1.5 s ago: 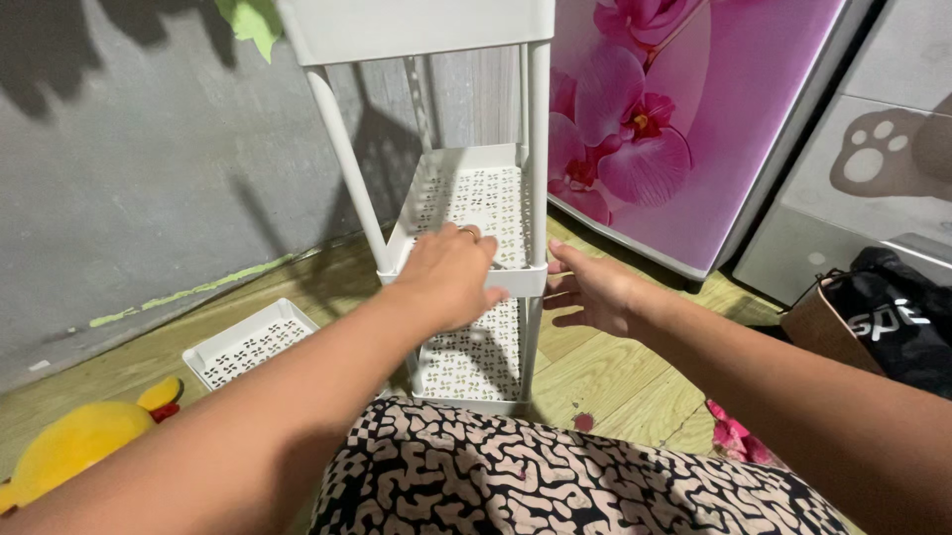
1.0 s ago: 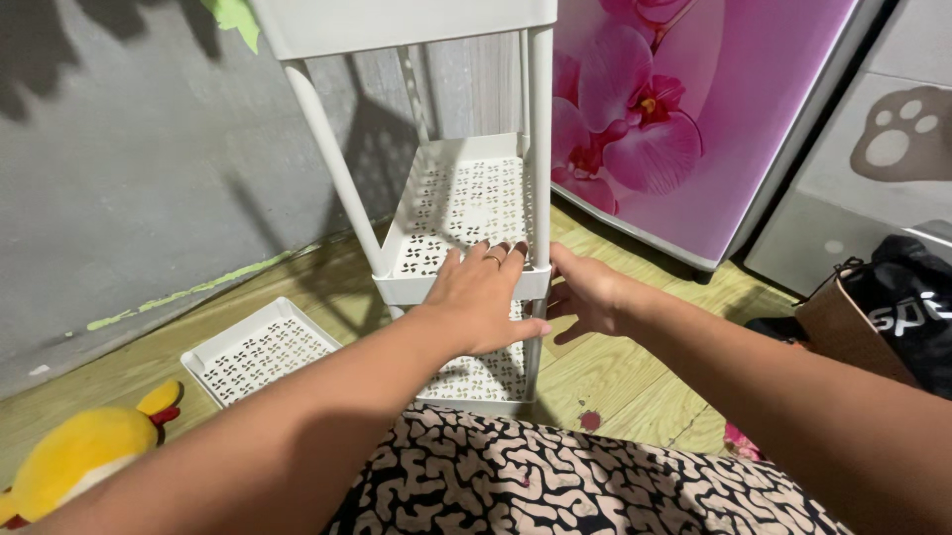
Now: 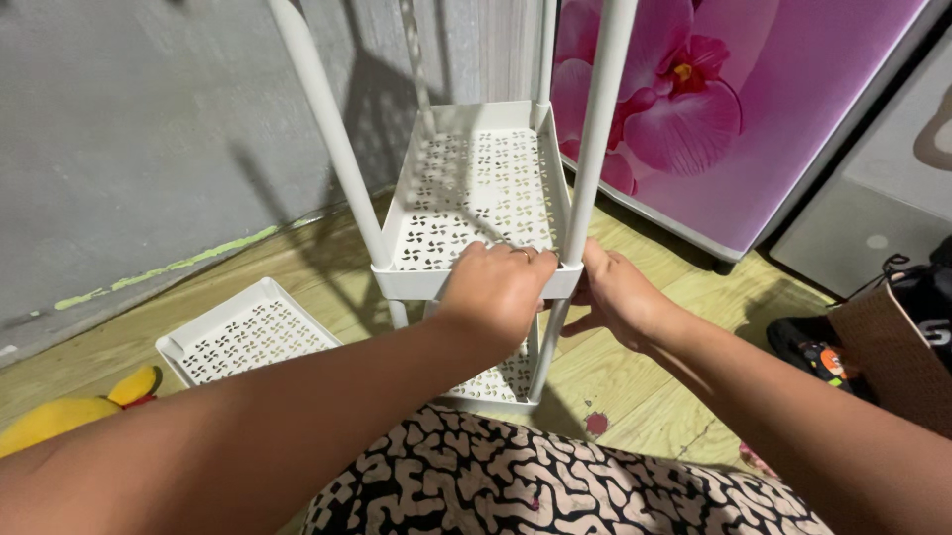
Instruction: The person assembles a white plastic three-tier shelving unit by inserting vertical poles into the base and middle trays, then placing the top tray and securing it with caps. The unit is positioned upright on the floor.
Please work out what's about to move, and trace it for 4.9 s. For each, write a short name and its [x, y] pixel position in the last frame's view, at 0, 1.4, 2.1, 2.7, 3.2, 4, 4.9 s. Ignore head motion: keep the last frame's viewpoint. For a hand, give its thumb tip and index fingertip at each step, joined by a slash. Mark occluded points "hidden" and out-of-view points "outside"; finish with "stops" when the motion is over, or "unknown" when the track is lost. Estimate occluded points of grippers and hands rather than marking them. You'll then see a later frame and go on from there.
white plastic tiered shelving unit: [476, 186] [527, 182] [526, 192] [536, 183] [527, 204] [529, 206] [511, 204]
left hand: [537, 296]/[540, 279] [572, 287]/[557, 251] [566, 294]/[562, 275] [565, 303]/[559, 281] [405, 238]/[384, 233] [416, 238]/[415, 235] [458, 247]/[429, 255]
right hand: [575, 235]/[542, 270] [564, 210]/[526, 253] [558, 244]/[529, 267] [558, 249]/[526, 268] [569, 243]/[537, 269] [562, 261]/[536, 276] [566, 242]/[523, 271]

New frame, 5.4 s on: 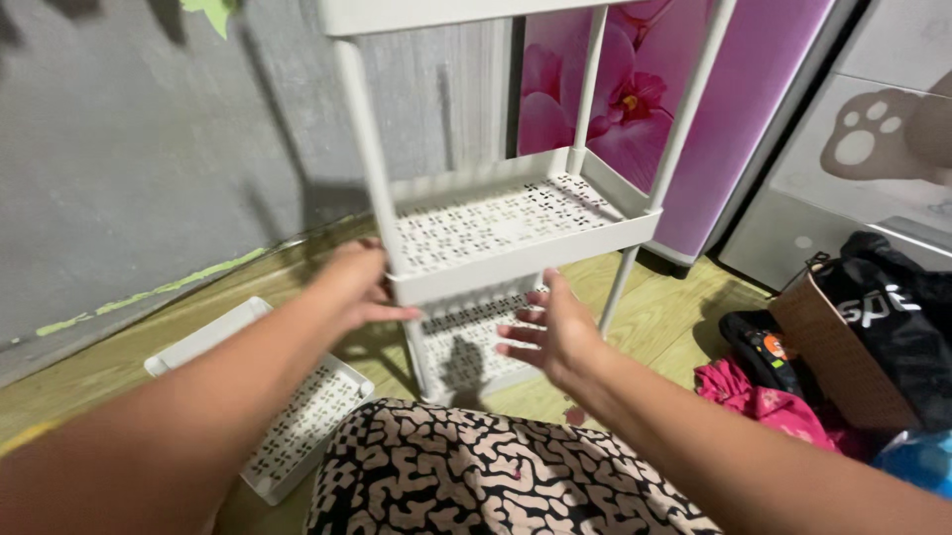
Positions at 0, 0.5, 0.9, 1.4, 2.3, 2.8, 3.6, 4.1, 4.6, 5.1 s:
white plastic tiered shelving unit: [513, 223] [471, 222] [467, 221] [466, 222] [470, 225] [466, 226] [449, 216] [445, 201] [451, 211] [456, 211]
left hand: [397, 256]/[406, 254] [344, 252]/[318, 235] [512, 294]/[499, 247] [544, 286]/[538, 282] [556, 346]/[555, 288] [542, 324]/[556, 300] [328, 282]/[342, 254] [488, 292]/[507, 250] [485, 302]/[522, 280] [475, 343]/[500, 285]
right hand: [550, 276]/[526, 301] [613, 250]/[587, 284] [611, 246]/[560, 295] [615, 261]/[550, 294] [581, 257]/[545, 290] [583, 263]/[549, 295] [584, 301]/[568, 315] [566, 241]/[554, 270] [551, 243]/[543, 283] [511, 259]/[497, 293]

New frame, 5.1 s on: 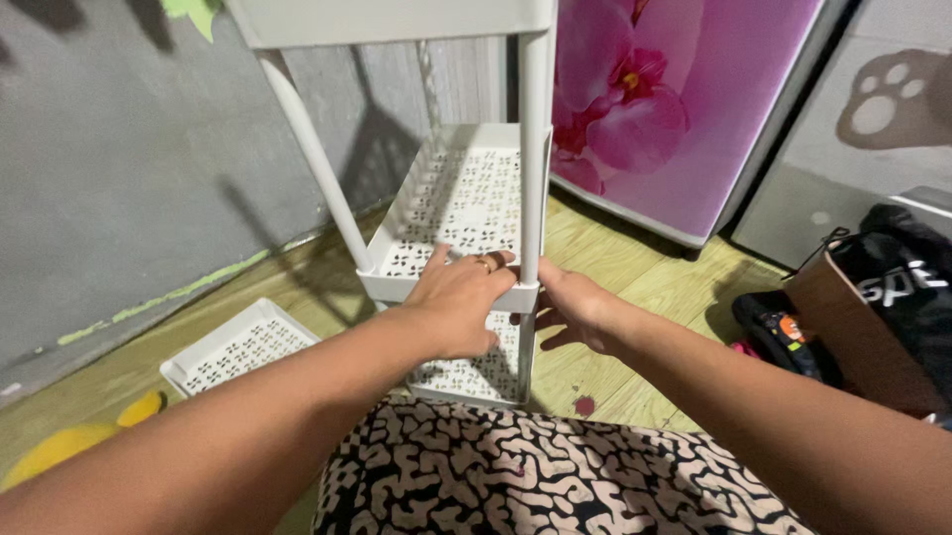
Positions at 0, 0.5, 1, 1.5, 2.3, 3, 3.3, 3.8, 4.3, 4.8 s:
white plastic tiered shelving unit: [464, 205] [468, 213] [490, 210] [513, 209] [477, 215] [477, 220] [476, 222] [475, 229] [503, 225] [490, 218]
left hand: [489, 342]/[513, 280] [496, 343]/[519, 300] [454, 325]/[497, 309] [494, 311]/[445, 267] [342, 234]/[322, 206] [567, 344]/[566, 257] [560, 355]/[564, 269] [598, 314]/[577, 288] [557, 332]/[562, 312] [466, 323]/[466, 301]
right hand: [524, 253]/[511, 287] [535, 275]/[509, 301] [539, 274]/[506, 293] [528, 294]/[530, 306] [654, 243]/[648, 263] [596, 243]/[574, 281] [601, 253]/[570, 274] [598, 266]/[567, 285] [601, 254]/[635, 247] [585, 237]/[577, 241]

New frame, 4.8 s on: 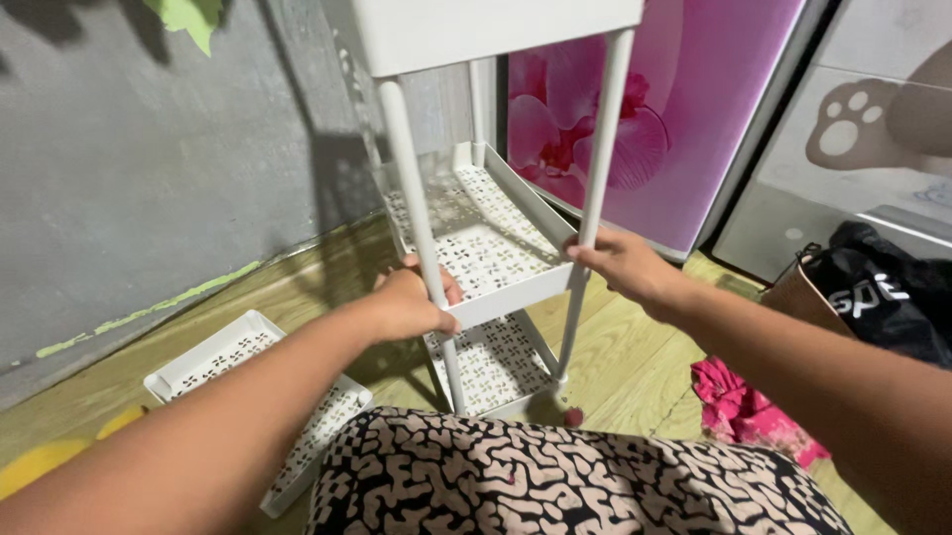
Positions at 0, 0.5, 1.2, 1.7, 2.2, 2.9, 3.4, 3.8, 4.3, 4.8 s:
white plastic tiered shelving unit: [479, 235] [471, 236] [478, 232] [484, 222] [472, 217] [468, 215] [460, 224] stops
white perforated plastic tray: [245, 386] [245, 386] [245, 386] [245, 386] [245, 386] [245, 386] [245, 386] [179, 416] [159, 356] [130, 162]
left hand: [456, 335]/[455, 313] [455, 342]/[455, 316] [442, 337]/[442, 319] [479, 320]/[461, 296] [535, 307]/[523, 294] [364, 337]/[368, 295] [297, 497]/[293, 473] [270, 497]/[274, 494] [280, 353]/[279, 353] [365, 152]/[350, 156]
right hand: [569, 253]/[561, 257] [572, 258]/[560, 256] [573, 252]/[560, 244] [579, 270]/[608, 243] [550, 277]/[557, 262] [578, 266]/[588, 235] [530, 371]/[540, 346] [483, 359]/[491, 312] [469, 333]/[469, 268] [404, 155]/[383, 200]

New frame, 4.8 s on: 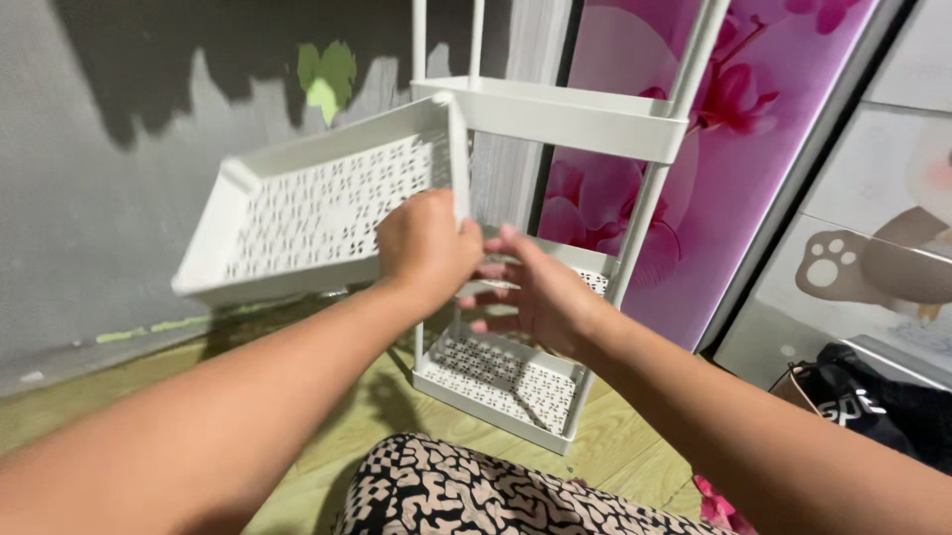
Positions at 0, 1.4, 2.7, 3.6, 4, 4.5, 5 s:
white plastic tiered shelving unit: [535, 253] [535, 253] [546, 133] [567, 103] [571, 97] [568, 77] [578, 69]
white perforated plastic tray: [330, 205] outside outside outside outside outside outside
left hand: [469, 221]/[456, 222] outside outside outside outside outside outside
right hand: [504, 228]/[472, 255] outside [728, 23]/outside [753, 8]/outside [754, 1]/outside outside outside

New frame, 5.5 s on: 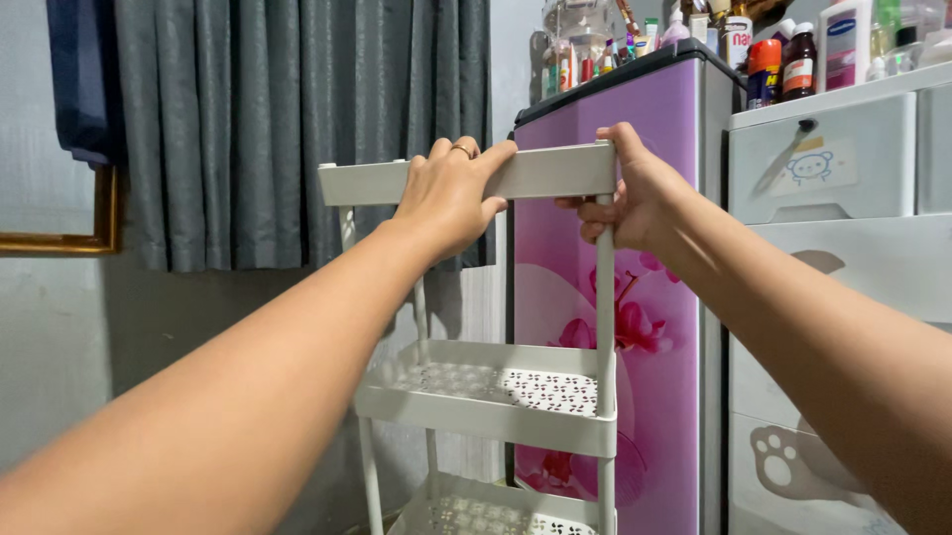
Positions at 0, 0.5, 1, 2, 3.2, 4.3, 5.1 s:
white plastic tiered shelving unit: [491, 419] [478, 429] [484, 437] [480, 444] [499, 438] [527, 453] [524, 456]
white perforated plastic tray: [469, 175] [465, 183] [480, 182] [476, 186] [500, 201] [523, 198] [525, 201]
left hand: [502, 205]/[510, 153] [315, 161]/[314, 192] [317, 164]/[347, 219] [327, 158]/[332, 194] [417, 340]/[421, 357] [475, 456]/[461, 409] [535, 449]/[556, 438]
right hand: [603, 132]/[575, 174] [623, 160]/[584, 208] [620, 216]/[598, 220] [626, 224]/[603, 245] [574, 380]/[573, 367] [520, 445]/[537, 440] [622, 413]/[627, 416]

